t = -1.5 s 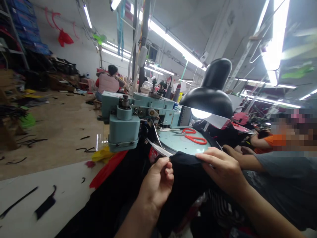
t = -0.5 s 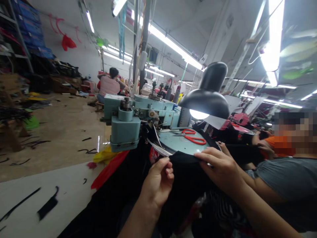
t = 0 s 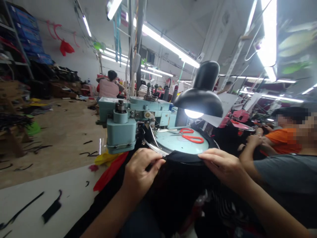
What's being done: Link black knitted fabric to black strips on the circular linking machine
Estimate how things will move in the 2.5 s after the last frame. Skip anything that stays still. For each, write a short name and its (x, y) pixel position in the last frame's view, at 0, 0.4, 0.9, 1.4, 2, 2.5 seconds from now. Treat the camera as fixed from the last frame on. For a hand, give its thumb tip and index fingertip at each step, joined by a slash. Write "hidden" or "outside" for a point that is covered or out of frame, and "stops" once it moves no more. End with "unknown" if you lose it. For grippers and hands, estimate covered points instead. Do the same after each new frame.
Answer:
black knitted fabric panel: (181, 169) (181, 170) (182, 169) (186, 171) stops
left hand: (163, 161)/(163, 159) (166, 160)/(172, 159) (167, 163)/(175, 160) (167, 161)/(172, 159) (172, 163)/(177, 160) (177, 162)/(179, 160)
right hand: (206, 159)/(198, 157) (207, 166)/(198, 165) (206, 163)/(199, 161) (217, 166)/(210, 164) stops

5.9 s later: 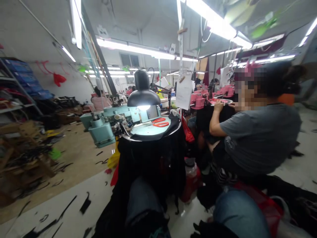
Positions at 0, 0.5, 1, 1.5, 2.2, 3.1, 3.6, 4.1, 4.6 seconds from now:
black knitted fabric panel: (151, 151) (151, 151) (151, 149) (157, 147) (156, 148) (161, 149) (161, 150) (157, 150) (162, 150)

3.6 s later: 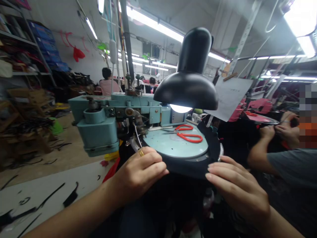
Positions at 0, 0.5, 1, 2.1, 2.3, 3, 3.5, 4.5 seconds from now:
black knitted fabric panel: (185, 178) (179, 177) (188, 180) (189, 178) (190, 178) (179, 177) (188, 179) (189, 178)
left hand: (163, 173)/(165, 170) (154, 157)/(157, 154) (164, 171)/(166, 170) (174, 173)/(179, 171) (176, 172)/(181, 172) (159, 150)/(159, 148) (177, 173)/(181, 172) (177, 173)/(182, 172)
right hand: (219, 181)/(208, 179) (216, 171)/(207, 168) (233, 190)/(221, 187) (227, 177)/(219, 175) (229, 177)/(218, 174) (221, 172)/(214, 171) (227, 175)/(218, 175) (226, 173)/(224, 171)

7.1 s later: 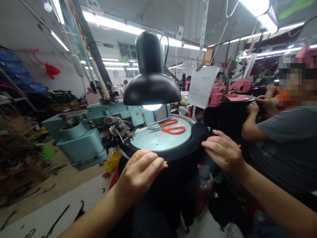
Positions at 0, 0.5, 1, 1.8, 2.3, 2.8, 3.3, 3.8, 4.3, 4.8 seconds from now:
black knitted fabric panel: (179, 167) (177, 166) (181, 168) (178, 167) (176, 168) (177, 166) (176, 165) (159, 171) (160, 175) (155, 171)
black strip with teal edge: hidden hidden hidden hidden hidden hidden hidden hidden (202, 141) (225, 122)
left hand: (163, 166)/(165, 163) (161, 167)/(163, 162) (159, 169)/(160, 165) (160, 169)/(162, 164) (163, 167)/(164, 164) (165, 166)/(166, 163) (165, 165)/(167, 163) (165, 145)/(150, 153) (194, 147)/(178, 146) (238, 127)/(226, 127)
right hand: (208, 149)/(202, 148) (199, 143)/(200, 145) (210, 151)/(204, 152) (207, 154)/(202, 154) (206, 155)/(200, 156) (203, 156)/(197, 156) (202, 155)/(194, 155) (216, 169)/(213, 163) (244, 228)/(231, 221) (242, 178)/(239, 165)

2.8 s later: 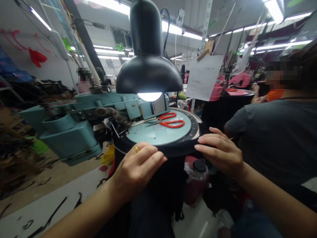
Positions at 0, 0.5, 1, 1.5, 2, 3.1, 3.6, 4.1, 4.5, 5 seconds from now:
black knitted fabric panel: (174, 160) (174, 159) (155, 165) (160, 171) (153, 168) stops
black strip with teal edge: hidden hidden hidden (202, 135) (227, 115) (208, 118) (209, 124) (193, 131) (194, 136) (198, 143)
left hand: (163, 160)/(165, 158) (163, 160)/(165, 158) (163, 139)/(147, 147) (194, 141)/(177, 140) (241, 120)/(228, 121) (204, 109)/(212, 107) (217, 136)/(211, 111) (181, 145)/(175, 147) (180, 144)/(179, 145) (179, 149)/(175, 148)
right hand: (203, 150)/(197, 150) (201, 149)/(193, 150) (215, 163)/(214, 158) (238, 217)/(226, 211) (239, 171)/(237, 159) unknown

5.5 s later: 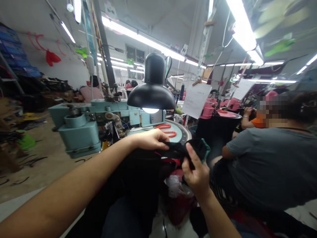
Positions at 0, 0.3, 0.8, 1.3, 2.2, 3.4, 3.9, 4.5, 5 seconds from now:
black strip with teal edge: (184, 149) (184, 143) (189, 151) (187, 145) (190, 144) (185, 145) (192, 147) (190, 147) (193, 148)
left hand: (169, 150)/(169, 151) (168, 154)/(169, 153) (169, 154)/(164, 154) (170, 152)/(173, 152) (177, 150)/(177, 149) (174, 146)/(175, 146) (179, 150)/(177, 150) stops
right hand: (182, 158)/(186, 143) (185, 149)/(196, 132) (192, 160)/(210, 142) (187, 153)/(204, 137) (196, 152)/(207, 137) (192, 152)/(196, 141) (202, 155)/(205, 151) (199, 153)/(203, 149) (203, 155)/(210, 156)

